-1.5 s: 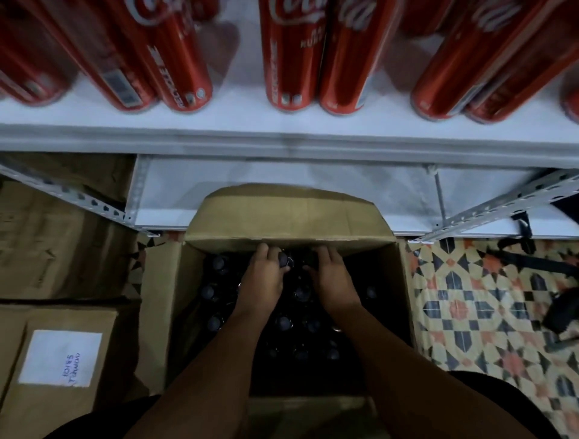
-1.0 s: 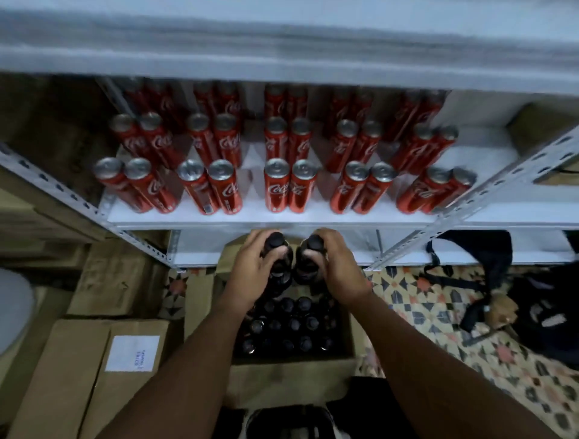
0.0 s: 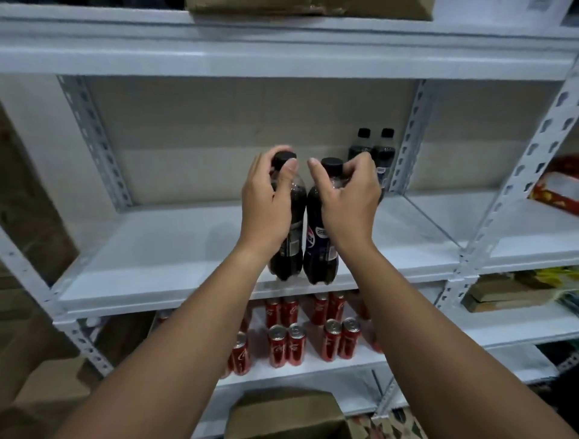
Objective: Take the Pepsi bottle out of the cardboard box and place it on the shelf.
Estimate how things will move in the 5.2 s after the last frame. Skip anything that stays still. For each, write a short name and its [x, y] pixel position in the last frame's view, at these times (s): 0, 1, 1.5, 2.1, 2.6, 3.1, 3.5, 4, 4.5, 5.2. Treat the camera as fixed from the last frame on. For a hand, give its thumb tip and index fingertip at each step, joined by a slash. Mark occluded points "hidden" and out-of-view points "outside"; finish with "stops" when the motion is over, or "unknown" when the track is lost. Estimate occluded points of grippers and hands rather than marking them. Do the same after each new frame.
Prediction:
Pepsi bottle: [287, 217] [294, 218] [284, 201] [273, 176] [279, 171] [279, 172] [279, 171] [282, 171] [288, 171] [290, 169]
Pepsi bottle: [322, 224] [331, 214] [315, 200] [298, 174] [303, 169] [303, 169] [303, 169] [306, 168] [312, 168] [311, 168]
left hand: [292, 159]/[292, 152] [308, 216]/[282, 187] [299, 229]/[275, 197] [285, 202]/[267, 179] [289, 197]/[274, 176] [290, 199]/[273, 180] [289, 198]/[271, 181] [293, 196]/[276, 183] [297, 202]/[275, 177] [340, 197]/[337, 188]
right hand: [316, 161]/[342, 179] [307, 232]/[336, 201] [302, 244]/[318, 212] [287, 212]/[301, 187] [294, 204]/[306, 184] [292, 201]/[313, 180] [292, 201]/[315, 178] [296, 202]/[318, 178] [302, 202]/[325, 178] [352, 201]/[353, 198]

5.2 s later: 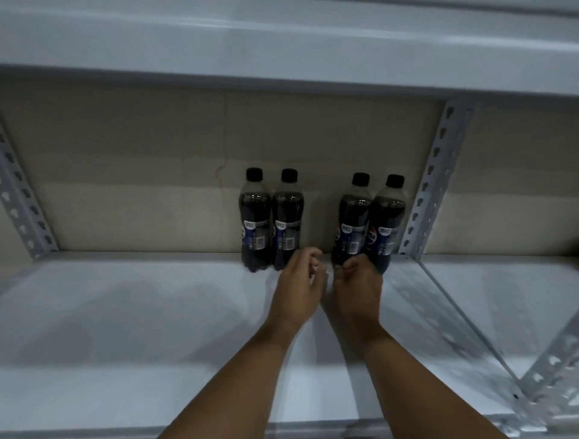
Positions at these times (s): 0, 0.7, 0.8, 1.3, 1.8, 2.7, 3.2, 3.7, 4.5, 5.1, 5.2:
Pepsi bottle: [256, 220] [256, 220] [256, 220] [256, 220] [255, 219] [282, 219] [276, 219] stops
Pepsi bottle: [287, 219] [287, 219] [287, 219] [287, 219] [287, 219] [313, 220] stops
Pepsi bottle: [353, 220] [377, 225] [382, 224] stops
Pepsi bottle: [385, 224] [409, 224] [414, 223] stops
left hand: [322, 267]/[318, 253] [376, 265]/[362, 240] [379, 265]/[368, 240] [353, 263]/[352, 259] [263, 259]/[249, 225] [288, 267]/[261, 233] [256, 404]/[256, 385] outside outside outside outside
right hand: [342, 271]/[343, 268] [392, 268]/[413, 241] [398, 268]/[417, 240] [386, 275]/[415, 262] [276, 259]/[294, 237] [301, 265]/[336, 238] [288, 386]/[302, 366] outside outside outside outside

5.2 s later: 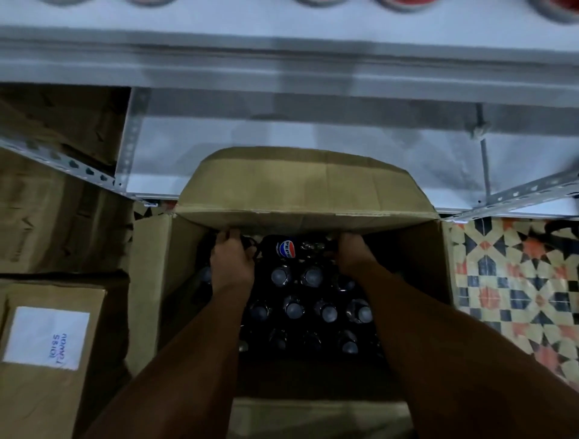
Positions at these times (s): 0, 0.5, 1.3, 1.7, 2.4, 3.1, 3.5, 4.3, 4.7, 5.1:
Pepsi bottle: [248, 248] [235, 245] outside hidden hidden hidden hidden hidden hidden hidden
Pepsi bottle: [294, 248] [391, 264] hidden hidden hidden hidden hidden hidden hidden hidden
left hand: [248, 248]/[239, 235] [223, 273]/[181, 228] unknown
right hand: [325, 255]/[335, 244] [366, 242]/[391, 223] unknown

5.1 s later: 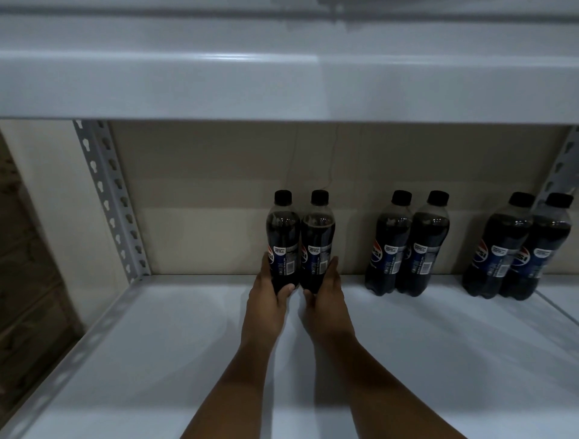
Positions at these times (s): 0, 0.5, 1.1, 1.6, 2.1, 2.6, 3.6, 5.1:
Pepsi bottle: hidden hidden hidden hidden outside outside outside [56, 394]
Pepsi bottle: hidden hidden hidden hidden outside outside outside [106, 397]
left hand: [289, 282]/[269, 251] [287, 282]/[263, 252] [297, 407]/[291, 370] outside outside outside outside [66, 268]/[98, 270]
right hand: [306, 289]/[335, 257] [306, 284]/[333, 255] [329, 414]/[351, 357] outside outside outside outside [111, 285]/[160, 291]

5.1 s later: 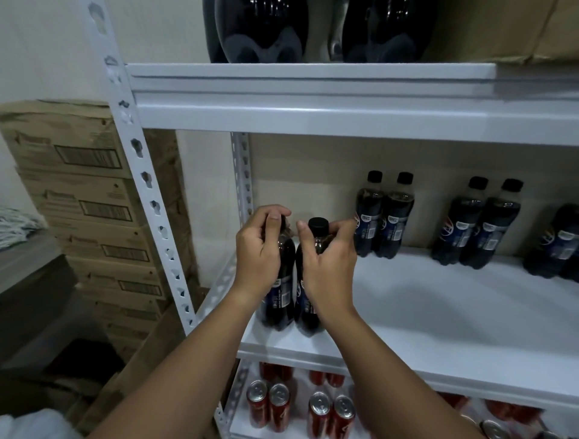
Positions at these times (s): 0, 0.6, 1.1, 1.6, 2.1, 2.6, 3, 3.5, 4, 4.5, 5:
Pepsi bottle: [279, 276] [275, 268] [265, 226] [262, 206] [264, 208] [267, 207] [267, 207] [262, 203] stops
Pepsi bottle: [310, 279] [315, 271] [295, 228] [288, 207] [290, 208] [292, 207] [292, 208] [289, 204] stops
left hand: [274, 211]/[289, 214] [291, 281]/[268, 253] [277, 238]/[260, 223] [270, 224]/[253, 208] [274, 228]/[257, 210] [272, 226]/[258, 209] [275, 227]/[261, 208] [284, 260]/[265, 239] [338, 409]/[335, 393] outside outside
right hand: [301, 223]/[322, 230] [294, 303]/[330, 262] [280, 255]/[304, 229] [273, 235]/[291, 207] [279, 233]/[302, 211] [279, 230]/[305, 210] [280, 233]/[308, 212] [294, 271]/[312, 240] [360, 421]/[358, 379] outside outside

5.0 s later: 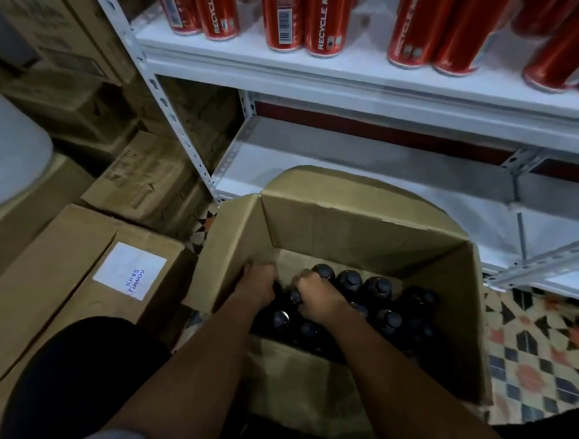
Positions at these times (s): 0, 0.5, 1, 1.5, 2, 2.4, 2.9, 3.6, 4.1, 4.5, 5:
Pepsi bottle: [272, 291] [271, 284] [214, 89] hidden hidden hidden hidden hidden hidden hidden hidden
Pepsi bottle: [296, 298] [293, 288] [290, 113] hidden hidden hidden hidden hidden hidden hidden hidden
left hand: [270, 288]/[273, 280] [276, 291]/[269, 278] [238, 71]/[221, 39] unknown
right hand: [302, 300]/[299, 292] [304, 293]/[300, 277] [278, 63]/[309, 57] unknown

